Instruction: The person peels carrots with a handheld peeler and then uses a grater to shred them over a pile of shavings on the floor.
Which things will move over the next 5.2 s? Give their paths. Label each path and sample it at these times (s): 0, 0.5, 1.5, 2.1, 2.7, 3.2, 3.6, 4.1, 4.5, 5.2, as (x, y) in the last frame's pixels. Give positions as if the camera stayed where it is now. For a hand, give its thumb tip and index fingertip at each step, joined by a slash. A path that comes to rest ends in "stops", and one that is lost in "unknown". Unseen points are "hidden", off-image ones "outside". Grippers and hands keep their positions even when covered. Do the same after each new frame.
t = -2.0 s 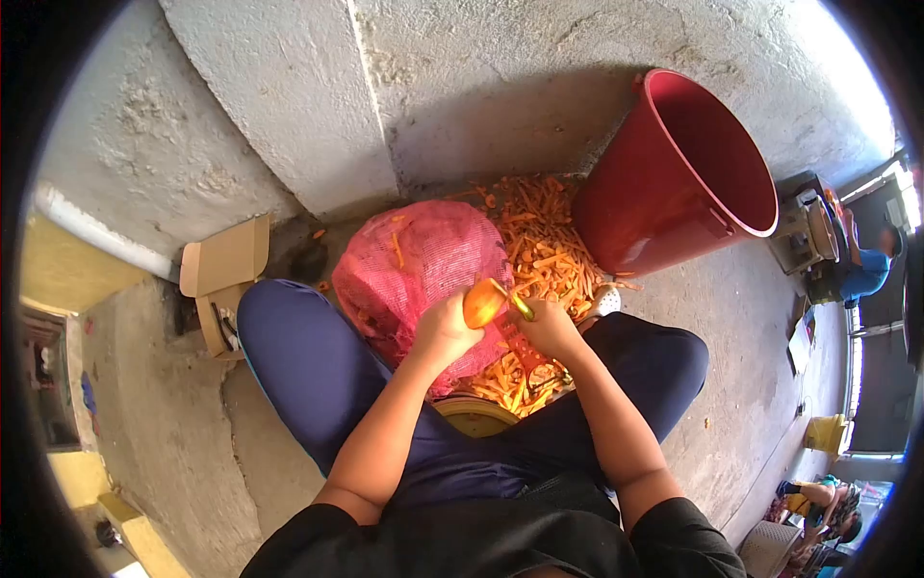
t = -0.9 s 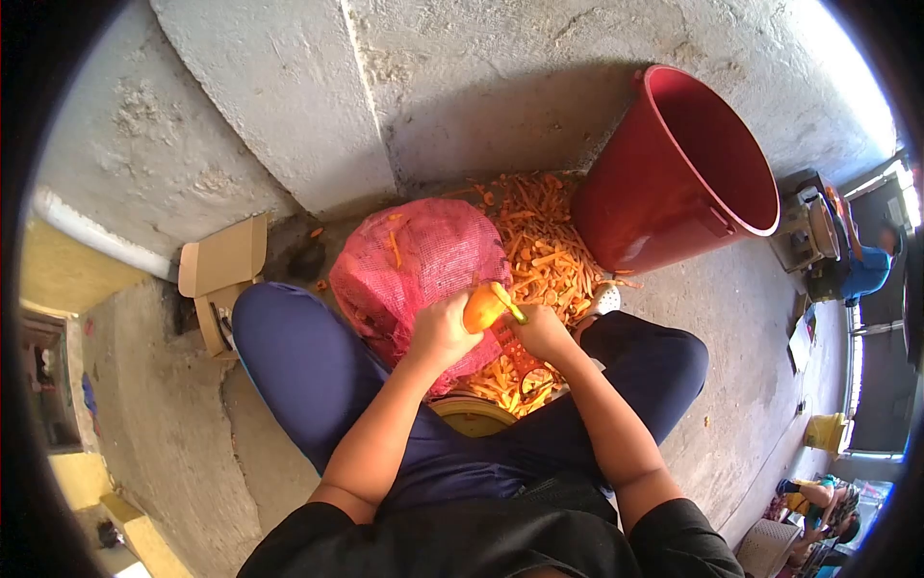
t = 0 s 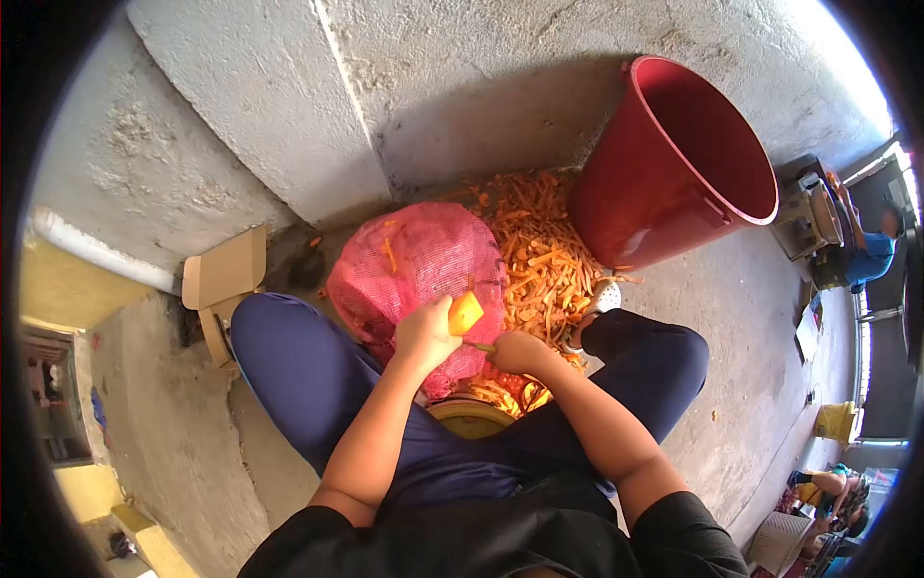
carrot: (462, 314) (550, 277) hidden hidden hidden hidden hidden hidden hidden hidden
carrot: hidden hidden hidden hidden hidden (453, 325) (450, 327) (463, 331) (467, 355) (488, 365)
knife with yellow-green handle: (479, 347) (480, 340) (579, 210) (559, 207) (555, 209) (554, 206) (549, 226) (571, 246) (549, 258) (613, 215)
orange plastic grater-peeler: (513, 383) (514, 376) (566, 244) (555, 237) (556, 243) (554, 238) (549, 260) (547, 285) (502, 299) (574, 235)
left hand: (459, 335)/(448, 307) (512, 291)/(537, 267) (432, 305)/(434, 296) (431, 291)/(429, 293) (411, 294)/(407, 298) (473, 307)/(463, 309) (421, 310)/(455, 300) (442, 320)/(476, 311) (461, 322)/(489, 323) (481, 338)/(508, 347)
right hand: (487, 359)/(503, 357) (492, 353)/(501, 350) (564, 217)/(567, 227) (549, 210)/(558, 218) (547, 213)/(556, 218) (547, 212)/(553, 219) (543, 234)/(551, 238) (549, 252)/(548, 267) (514, 262)/(512, 276) (590, 207)/(589, 220)

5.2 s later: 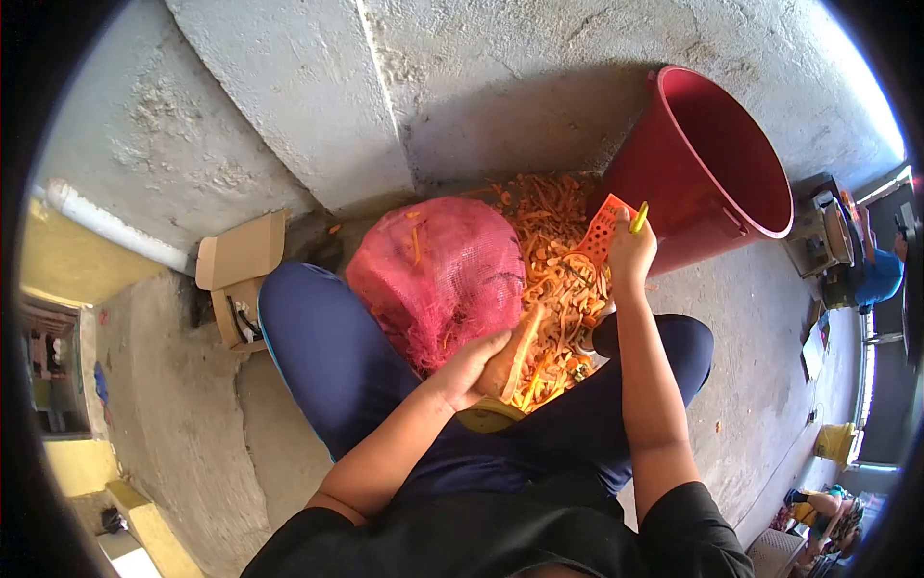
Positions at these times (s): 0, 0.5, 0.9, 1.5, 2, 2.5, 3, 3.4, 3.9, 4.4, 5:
carrot: (511, 357) (498, 355) (510, 354) (501, 359) (492, 355) (507, 350) (498, 363) (506, 352) (497, 362) (511, 350) (503, 360)
knife with yellow-green handle: (638, 218) (555, 263) (633, 217) (548, 277) (577, 256) (608, 231) (545, 281) (608, 228) (548, 279) (613, 225) (548, 279)
orange plastic grater-peeler: (599, 236) (511, 304) (591, 233) (509, 313) (526, 297) (574, 244) (506, 316) (573, 244) (508, 315) (577, 240) (512, 315)
left hand: (506, 330)/(531, 340) (496, 305)/(520, 308) (504, 323)/(529, 341) (499, 311)/(523, 319) (500, 311)/(527, 322) (497, 318)/(522, 334) (494, 314)/(518, 318) (497, 318)/(519, 328) (490, 309)/(519, 316) (502, 318)/(529, 333) (492, 312)/(521, 321)
right hand: (616, 209)/(614, 222) (522, 267)/(523, 280) (608, 209)/(607, 220) (523, 273)/(523, 279) (540, 258)/(535, 259) (591, 218)/(591, 226) (515, 277)/(519, 287) (591, 217)/(591, 228) (519, 281)/(520, 287) (595, 214)/(594, 223) (524, 276)/(532, 286)

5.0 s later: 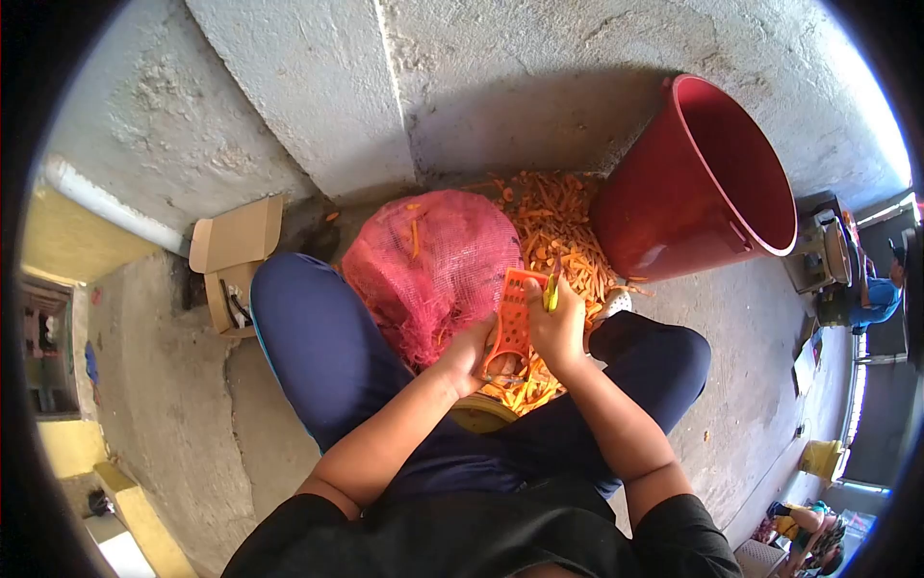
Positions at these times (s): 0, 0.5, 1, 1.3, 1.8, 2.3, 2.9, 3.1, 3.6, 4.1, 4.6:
carrot: (501, 363) (496, 342) (510, 366) (497, 348) (499, 359) (504, 359) (493, 359) (496, 358) (496, 345) (495, 339) (494, 357)
knife with yellow-green handle: (553, 285) (594, 266) (607, 246) (597, 258) (560, 280) (599, 247) (545, 281) (543, 288) (607, 252) (597, 256) (545, 278)
orange plastic grater-peeler: (514, 319) (537, 299) (572, 258) (546, 284) (513, 316) (563, 261) (506, 315) (508, 316) (556, 275) (549, 279) (505, 315)
left hand: (493, 313)/(522, 324) (494, 315)/(521, 325) (510, 340)/(530, 357) (492, 319)/(512, 334) (497, 323)/(519, 325) (499, 337)/(524, 350) (486, 316)/(511, 317) (487, 312)/(510, 310) (488, 319)/(510, 326) (482, 313)/(508, 317) (485, 315)/(513, 317)
right hand: (529, 280)/(536, 290) (560, 262)/(552, 265) (590, 234)/(598, 242) (567, 253)/(564, 258) (528, 279)/(532, 293) (584, 233)/(591, 246) (521, 278)/(529, 291) (523, 280)/(533, 291) (579, 246)/(576, 251) (570, 249)/(567, 263) (519, 277)/(524, 291)

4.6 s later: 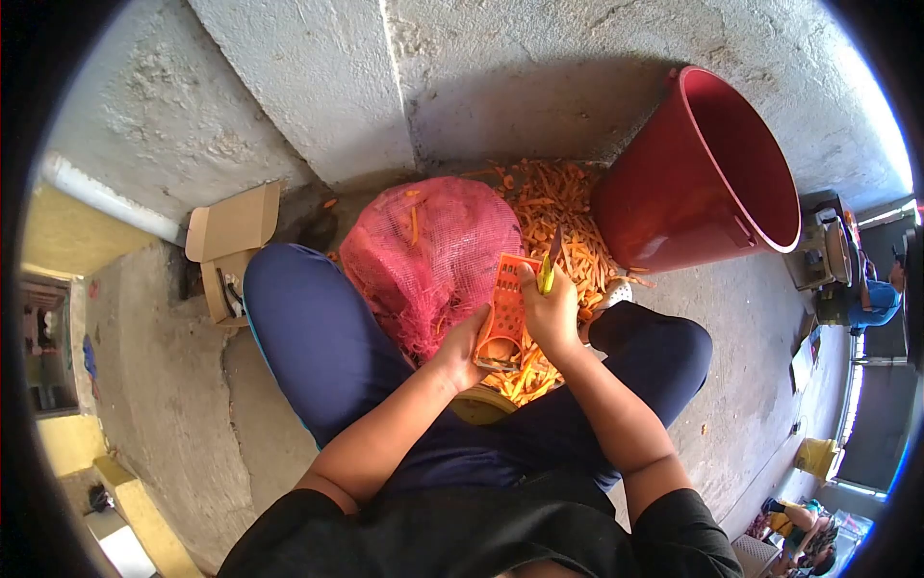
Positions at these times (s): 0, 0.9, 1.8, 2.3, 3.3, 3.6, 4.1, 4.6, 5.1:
carrot: (495, 348) (501, 337) (503, 345) (510, 346) (498, 334) (502, 325) (473, 321) (465, 309) (468, 304)
knife with yellow-green handle: (549, 267) (601, 238) (555, 269) (613, 226) (556, 262) (577, 239) (591, 233) (491, 316) (498, 332)
orange plastic grater-peeler: (507, 305) (555, 261) (519, 300) (577, 241) (515, 286) (537, 261) (561, 257) (521, 352) (535, 371)
left hand: (486, 305)/(515, 307) (512, 339)/(524, 325) (507, 367)/(528, 325) (497, 391)/(525, 348) (505, 354)/(518, 327) (499, 354)/(514, 318) (460, 292)/(485, 300) (450, 285)/(473, 284) (457, 279)/(485, 286)
right hand: (522, 267)/(527, 280) (575, 230)/(576, 248) (536, 260)/(542, 270) (597, 219)/(601, 232) (520, 265)/(538, 256) (546, 239)/(561, 239) (567, 236)/(580, 233) (514, 328)/(515, 313) (510, 347)/(510, 336)

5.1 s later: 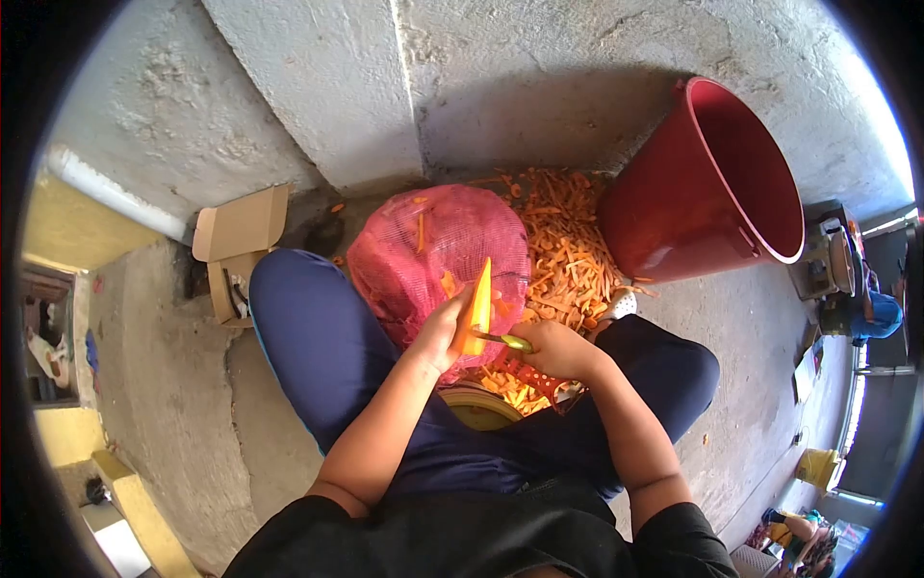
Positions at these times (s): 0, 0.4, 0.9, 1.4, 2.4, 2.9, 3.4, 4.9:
carrot: (475, 311) (481, 315) (496, 308) (503, 313) (520, 327) (510, 309) (524, 329) (500, 270)
knife with yellow-green handle: (504, 340) (509, 339) (515, 333) (514, 336) (511, 332) (509, 331) hidden (555, 270)
orange plastic grater-peeler: (540, 379) (531, 381) (542, 380) (537, 374) (539, 368) (533, 364) (540, 364) (563, 309)
left hand: (464, 286)/(492, 294) (477, 288)/(500, 304) (515, 284)/(525, 306) (520, 320)/(512, 324) (523, 348)/(513, 334) (528, 319)/(518, 323) (530, 352)/(520, 334) (517, 270)/(518, 257)
right hand: (516, 354)/(516, 344) (506, 360)/(505, 355) (514, 358)/(500, 342) (513, 352)/(499, 336) (512, 342)/(509, 337) (506, 340)/(503, 333) (509, 338)/(500, 334) (559, 287)/(562, 282)

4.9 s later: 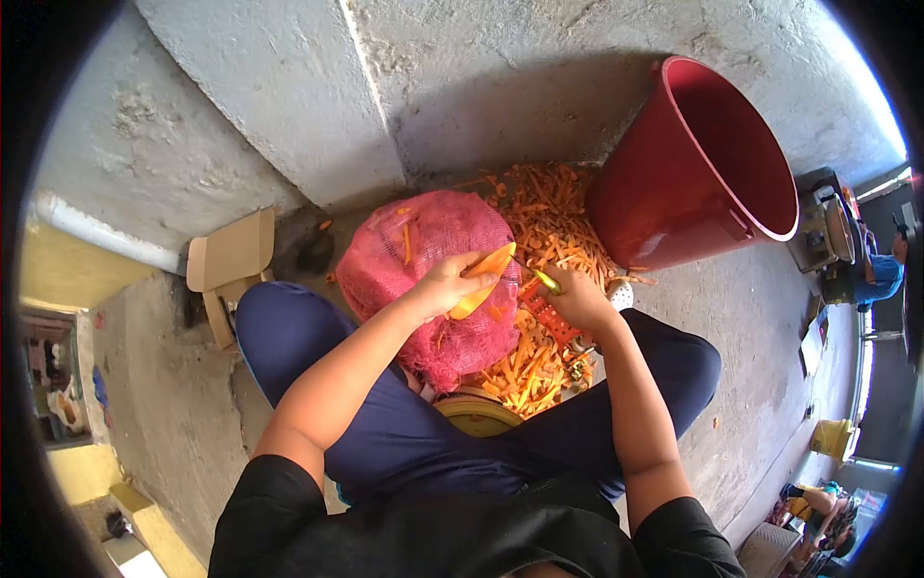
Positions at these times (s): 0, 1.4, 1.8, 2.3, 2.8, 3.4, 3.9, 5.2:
carrot: (481, 280) (490, 285) (482, 273) (485, 271) (485, 270) (509, 306) (471, 278) (487, 287)
knife with yellow-green handle: (539, 275) (513, 279) (516, 288) stops
orange plastic grater-peeler: (550, 314) (532, 331) (535, 339) (534, 342) (531, 344) (533, 351) (550, 347) (527, 338)
left hand: (497, 279)/(499, 265) (497, 311)/(499, 280) (494, 294)/(489, 266) (499, 293)/(494, 270) (495, 291)/(488, 269) (525, 343)/(531, 305) (478, 295)/(469, 273) (501, 318)/(499, 290)
right hand: (544, 292)/(546, 285) (521, 295)/(524, 289) (525, 306)/(521, 292) (520, 305)/(520, 294) (518, 301)/(523, 301) (515, 312)/(520, 313) (533, 310)/(539, 308) (523, 311)/(526, 313)

